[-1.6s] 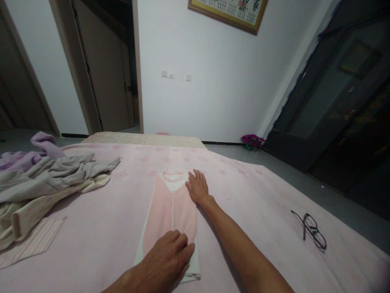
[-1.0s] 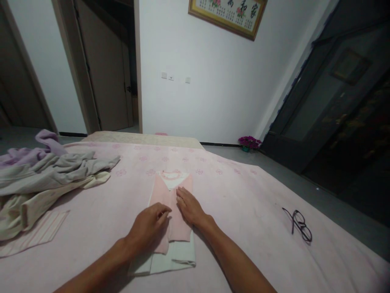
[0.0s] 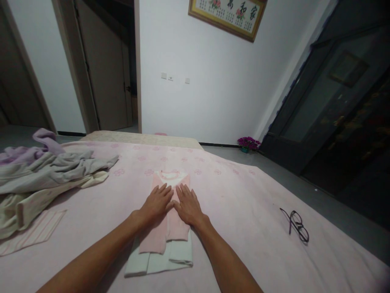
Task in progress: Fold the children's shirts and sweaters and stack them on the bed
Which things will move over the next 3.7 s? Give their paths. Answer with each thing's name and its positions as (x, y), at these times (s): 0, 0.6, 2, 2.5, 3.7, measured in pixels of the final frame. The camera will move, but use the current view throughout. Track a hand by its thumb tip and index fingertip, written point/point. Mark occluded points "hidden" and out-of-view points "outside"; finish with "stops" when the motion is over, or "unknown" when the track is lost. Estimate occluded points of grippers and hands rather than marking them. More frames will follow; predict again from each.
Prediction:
pink and white child's shirt: (167, 221) (167, 221) (161, 230) (164, 203) (163, 203)
left hand: (172, 201)/(174, 192) (154, 233)/(163, 213) (136, 244)/(139, 243) (145, 196)/(147, 190) (149, 211)/(155, 196)
right hand: (174, 202)/(177, 188) (170, 228)/(170, 206) (182, 248)/(175, 238) (182, 192)/(179, 195) (173, 224)/(176, 198)

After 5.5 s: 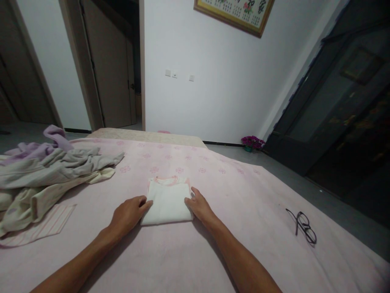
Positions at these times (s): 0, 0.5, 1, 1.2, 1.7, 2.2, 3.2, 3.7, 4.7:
pink and white child's shirt: (169, 201) (169, 201) (169, 202) (169, 202) (168, 204) (169, 206) (168, 198) (170, 179) (169, 181)
left hand: (151, 201)/(146, 210) (151, 201)/(151, 205) (151, 202)/(149, 204) (150, 205)/(148, 205) (156, 211)/(155, 213) (149, 212)/(152, 194) (148, 205)/(156, 196) (150, 177)/(151, 177) (155, 183)/(150, 186)

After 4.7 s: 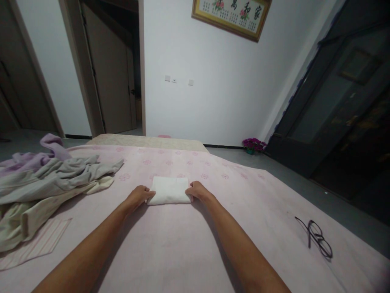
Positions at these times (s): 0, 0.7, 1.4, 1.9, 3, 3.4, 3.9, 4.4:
pink and white child's shirt: (170, 190) (171, 206) (169, 206) (171, 199) (209, 164) (209, 171) stops
left hand: (155, 192)/(151, 196) (149, 198)/(153, 198) (156, 210)/(156, 209) (154, 212)/(157, 209) (145, 202)/(148, 203) stops
right hand: (188, 194)/(188, 192) (194, 196)/(187, 194) (184, 208)/(178, 204) (173, 215)/(164, 200) (209, 168)/(209, 163) (205, 176)/(203, 171) unknown

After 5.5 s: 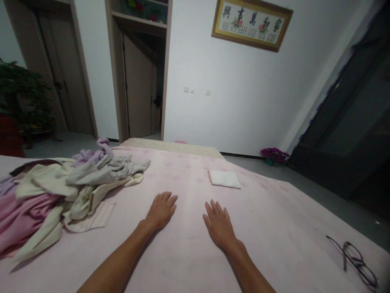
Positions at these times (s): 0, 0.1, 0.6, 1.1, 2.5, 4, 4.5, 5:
cream patterned shirt with purple collar: (88, 200) (88, 200) (88, 200) (88, 200) (92, 194) (153, 207) (153, 207) (147, 213)
light gray garment: (107, 170) (107, 170) (107, 170) (107, 170) (107, 170) hidden (98, 163) (98, 163)
left hand: (174, 205)/(177, 197) (174, 208)/(176, 198) (165, 220)/(167, 208) (164, 217)/(166, 207) (98, 195)/(92, 194) unknown
right hand: (205, 214)/(207, 202) (205, 216)/(207, 204) (208, 214)/(208, 204) (209, 215)/(208, 205) (210, 217)/(207, 207) (192, 234)/(187, 234) (191, 220)/(190, 205) (152, 261)/(138, 244)

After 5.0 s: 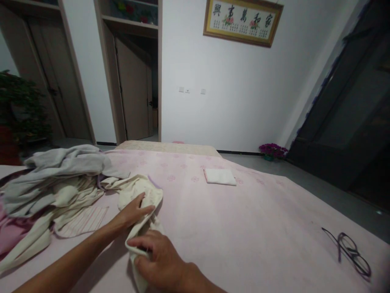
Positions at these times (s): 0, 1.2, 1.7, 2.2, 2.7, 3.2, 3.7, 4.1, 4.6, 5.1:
cream patterned shirt with purple collar: (143, 216) (150, 224) (166, 206) (188, 218) (182, 238) (184, 235) stops
left hand: (149, 206)/(148, 194) (145, 227)/(147, 229) (132, 168)/(134, 169) (153, 165)/(149, 169) (166, 195)/(170, 192) (179, 205)/(179, 193) stops
right hand: (138, 263)/(124, 246) (174, 199)/(170, 200) (214, 156)/(212, 157) (213, 155)/(212, 156) (225, 211)/(222, 205) (243, 195)/(241, 195) (250, 207)/(242, 201) (247, 203)/(247, 202) (242, 196)/(239, 190) (229, 212)/(234, 202)

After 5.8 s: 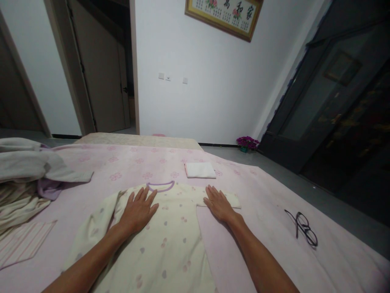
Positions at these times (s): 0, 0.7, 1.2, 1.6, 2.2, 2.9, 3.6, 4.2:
cream patterned shirt with purple collar: (160, 238) (158, 237) (156, 230) (155, 233) (155, 233) (155, 233) (153, 234) (151, 235)
right hand: (205, 199)/(207, 189) (185, 183)/(186, 181) (180, 178)/(181, 176) (164, 198)/(171, 187) (152, 229)/(158, 211) (170, 224)/(172, 207) (151, 225)/(153, 210) (152, 225)/(153, 210)

